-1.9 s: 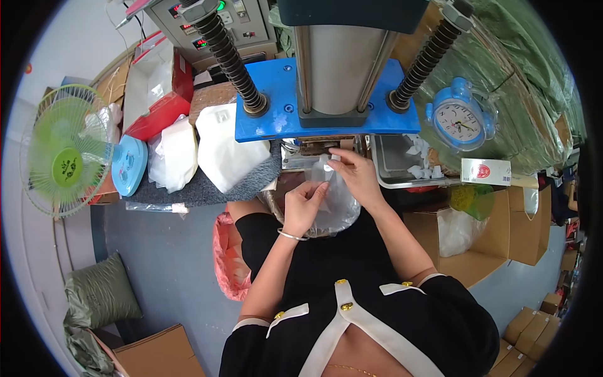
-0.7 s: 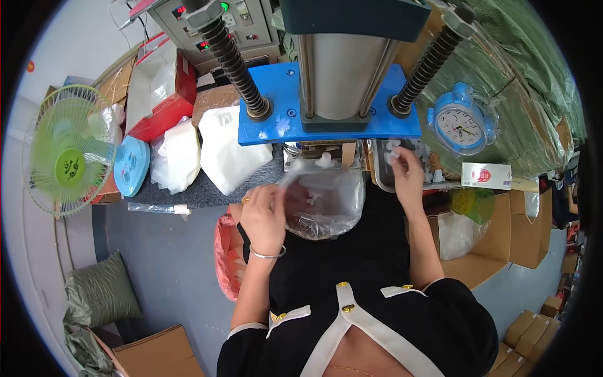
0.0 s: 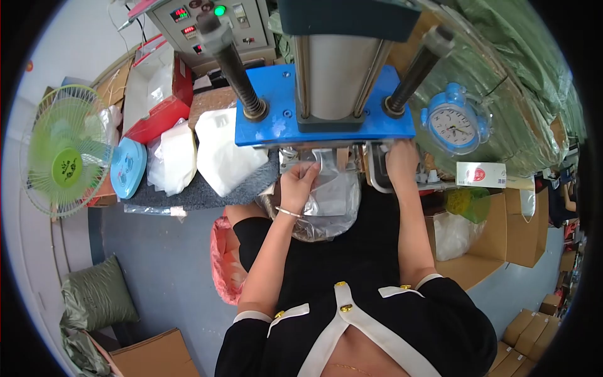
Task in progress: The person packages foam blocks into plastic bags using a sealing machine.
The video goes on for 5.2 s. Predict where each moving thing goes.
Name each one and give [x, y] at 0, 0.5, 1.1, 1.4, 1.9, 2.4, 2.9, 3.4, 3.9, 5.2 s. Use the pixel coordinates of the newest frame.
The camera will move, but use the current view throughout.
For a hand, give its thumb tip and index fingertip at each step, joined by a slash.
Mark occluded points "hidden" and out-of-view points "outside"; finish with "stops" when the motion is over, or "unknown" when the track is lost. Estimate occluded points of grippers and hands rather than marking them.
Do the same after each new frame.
clear plastic pouch: hidden [262, 183] [331, 193] [330, 192] [326, 190] [322, 187] hidden hidden hidden hidden
clear plastic pouch: hidden hidden hidden hidden hidden [266, 178] [327, 187] [326, 189] [326, 189] hidden
clear plastic pouch: hidden hidden hidden hidden hidden hidden hidden hidden [310, 179] [328, 200]
white plastic spout: hidden hidden [335, 164] [341, 164] [320, 154] hidden hidden hidden hidden hidden
white plastic spout: hidden hidden hidden hidden hidden [381, 161] [324, 164] hidden hidden hidden
left hand: [318, 165]/[318, 170] [275, 193]/[269, 183] [326, 190]/[325, 192] [324, 191]/[324, 194] [316, 170]/[314, 180] [279, 193]/[269, 179] [325, 188]/[321, 189] [293, 163]/[272, 158] [298, 196]/[291, 197] [315, 198]/[306, 199]
right hand: [395, 146]/[391, 138] [386, 158]/[382, 145] [339, 168]/[331, 155] [346, 166]/[339, 152] [377, 159]/[380, 148] [379, 164]/[379, 153] [329, 166]/[323, 158] [388, 149]/[389, 141] [359, 167]/[355, 164] [346, 160]/[345, 149]

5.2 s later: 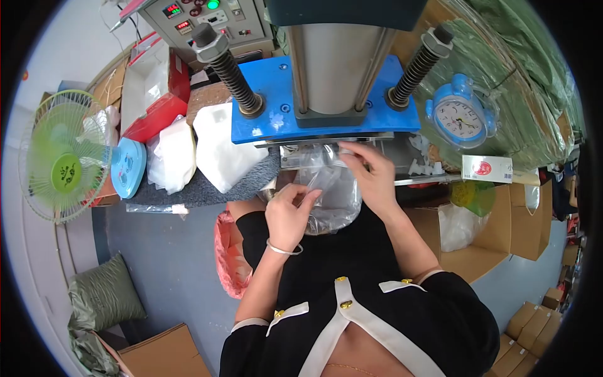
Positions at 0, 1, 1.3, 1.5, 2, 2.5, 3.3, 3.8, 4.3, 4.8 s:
clear plastic pouch: hidden [260, 177] [265, 178] [271, 176] [333, 200] [336, 204] [327, 183] [322, 186] [322, 186] hidden
clear plastic pouch: hidden hidden hidden hidden hidden hidden hidden hidden [321, 177] [336, 187]
white plastic spout: [344, 154] [328, 157] [324, 158] [321, 158] hidden hidden hidden hidden hidden hidden
white plastic spout: hidden hidden [388, 151] [386, 157] [335, 174] [337, 178] [326, 153] hidden hidden hidden
left hand: [317, 193]/[308, 194] [285, 191]/[274, 178] [276, 186]/[267, 173] [267, 183]/[266, 185] [328, 195]/[325, 195] [333, 198]/[330, 196] [320, 178]/[322, 184] [275, 163]/[241, 154] [314, 189]/[306, 191] [332, 185]/[331, 185]
right hand: [348, 154]/[347, 142] [389, 146]/[394, 135] [389, 146]/[390, 142] [384, 154]/[383, 147] [337, 167]/[337, 162] [340, 173]/[341, 171] [363, 153]/[367, 140] [386, 136]/[388, 131] [355, 160]/[347, 146] [344, 157]/[340, 147]

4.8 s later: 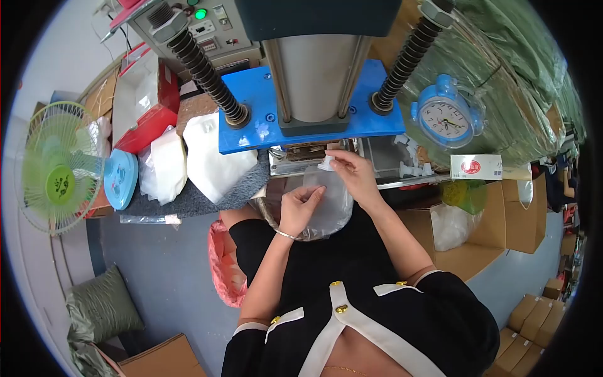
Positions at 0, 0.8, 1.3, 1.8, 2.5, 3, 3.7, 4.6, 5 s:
clear plastic pouch: hidden hidden [292, 183] [323, 192] [313, 189] hidden hidden hidden hidden
clear plastic pouch: hidden hidden hidden hidden [252, 188] [325, 193] [321, 194] [312, 187] [312, 187]
white plastic spout: hidden hidden [353, 161] [320, 165] hidden hidden hidden hidden hidden
left hand: [322, 191]/[320, 191] [309, 168]/[300, 176] [277, 198]/[269, 199] [314, 191]/[314, 194] [265, 195]/[261, 187] [314, 199]/[309, 201] [317, 195]/[316, 195] [264, 180]/[236, 165] [258, 190]/[255, 190]
right hand: [332, 163]/[327, 153] [388, 152]/[389, 143] [359, 168]/[357, 154] [331, 167]/[327, 159] [383, 153]/[383, 136] [342, 161]/[336, 152] [336, 155]/[332, 147] [373, 151]/[374, 144] [378, 150]/[376, 145]

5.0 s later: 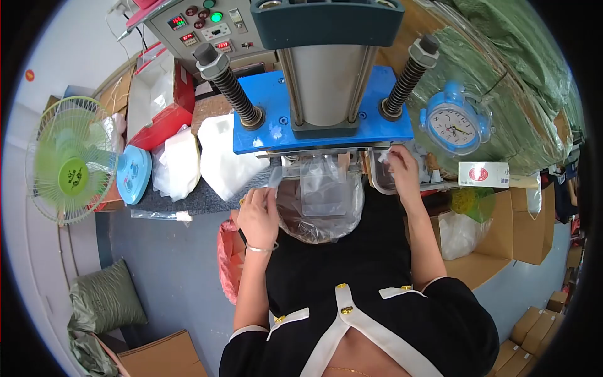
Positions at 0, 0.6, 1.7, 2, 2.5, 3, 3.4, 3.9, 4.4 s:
clear plastic pouch: [273, 180] [334, 198] [326, 194] [326, 194] hidden hidden hidden hidden hidden
clear plastic pouch: hidden hidden [262, 187] [320, 189] [335, 199] [327, 190] [323, 186] [323, 186] hidden
clear plastic pouch: hidden hidden hidden hidden hidden hidden [265, 185] [334, 196] [333, 194]
white plastic spout: [384, 156] [341, 169] hidden hidden hidden hidden hidden hidden hidden
white plastic spout: hidden hidden hidden [344, 176] [341, 179] [334, 171] [328, 164] [320, 156] hidden
white plastic spout: hidden hidden hidden hidden hidden hidden hidden [354, 171] [342, 167]
left hand: [270, 191]/[267, 191] [323, 199]/[321, 199] [276, 196]/[272, 191] [312, 203]/[306, 203] [326, 197]/[326, 197] [317, 165]/[318, 177] [281, 196]/[268, 183] [321, 204]/[314, 205] [327, 195]/[325, 197]
right hand: [388, 155]/[387, 151] [347, 168]/[341, 166] [382, 146]/[383, 141] [352, 173]/[346, 169] [346, 173]/[342, 171] [380, 155]/[382, 154] [380, 149]/[382, 141] [358, 170]/[357, 158] [342, 163]/[345, 155]

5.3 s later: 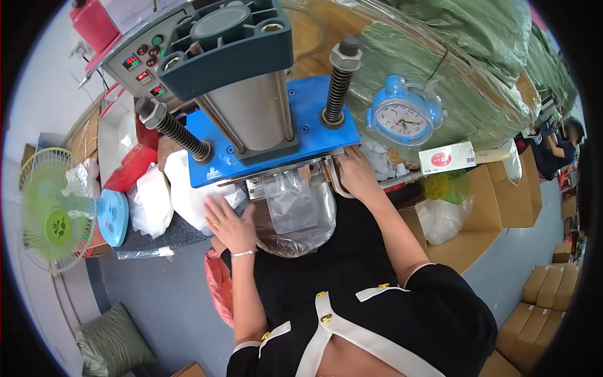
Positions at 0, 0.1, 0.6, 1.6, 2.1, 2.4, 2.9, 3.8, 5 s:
clear plastic pouch: hidden [239, 211] [294, 205] [291, 205] hidden hidden hidden hidden hidden
clear plastic pouch: hidden hidden hidden [235, 214] [293, 207] [295, 207] [289, 206] hidden hidden
left hand: [247, 206]/[220, 196] [253, 221]/[239, 210] [292, 212]/[289, 211] [254, 218]/[237, 206] [289, 212]/[289, 213] [291, 208]/[293, 209] [241, 196]/[210, 188] [281, 197]/[283, 208] [289, 212]/[291, 215]
right hand: [338, 164]/[339, 155] [340, 159]/[341, 151] [291, 181]/[285, 175] [338, 153]/[341, 147] [294, 181]/[286, 177] [301, 180]/[292, 176] [346, 169]/[343, 160] [311, 175]/[309, 167] [294, 187]/[287, 183]

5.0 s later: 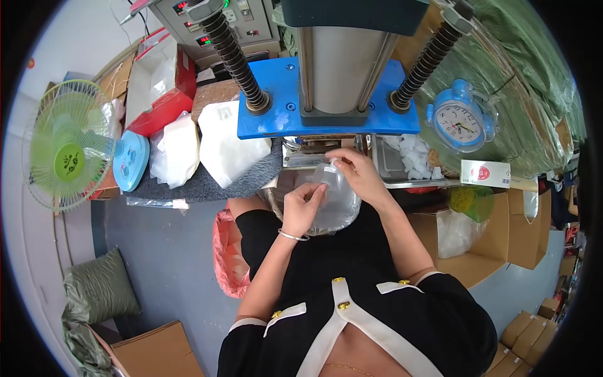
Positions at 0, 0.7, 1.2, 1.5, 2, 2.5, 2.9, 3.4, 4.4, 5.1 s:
clear plastic pouch: hidden [268, 171] [334, 180] [331, 181] [322, 169] [322, 169] hidden hidden hidden hidden
clear plastic pouch: hidden hidden hidden hidden [266, 179] [334, 187] [329, 182] [323, 182] hidden hidden
clear plastic pouch: hidden hidden hidden hidden hidden hidden hidden [265, 178] [337, 188] [329, 182]
white plastic spout: hidden hidden hidden hidden [386, 151] [337, 160] hidden hidden hidden hidden
white plastic spout: hidden hidden hidden hidden hidden hidden hidden hidden [369, 153] [322, 146]
left hand: [324, 187]/[324, 191] [286, 190]/[271, 174] [326, 185]/[322, 189] [319, 164]/[320, 172] [283, 191]/[272, 178] [330, 190]/[325, 191] [322, 167]/[322, 169] [287, 185]/[272, 167] [326, 187]/[321, 188] [320, 167]/[321, 169]
right hand: [337, 164]/[330, 157] [386, 143]/[386, 133] [337, 158]/[330, 149] [384, 146]/[386, 139] [386, 153]/[388, 145] [342, 160]/[341, 150] [377, 139]/[380, 131] [384, 138]/[382, 128] [371, 158]/[372, 146] [373, 150]/[375, 141]

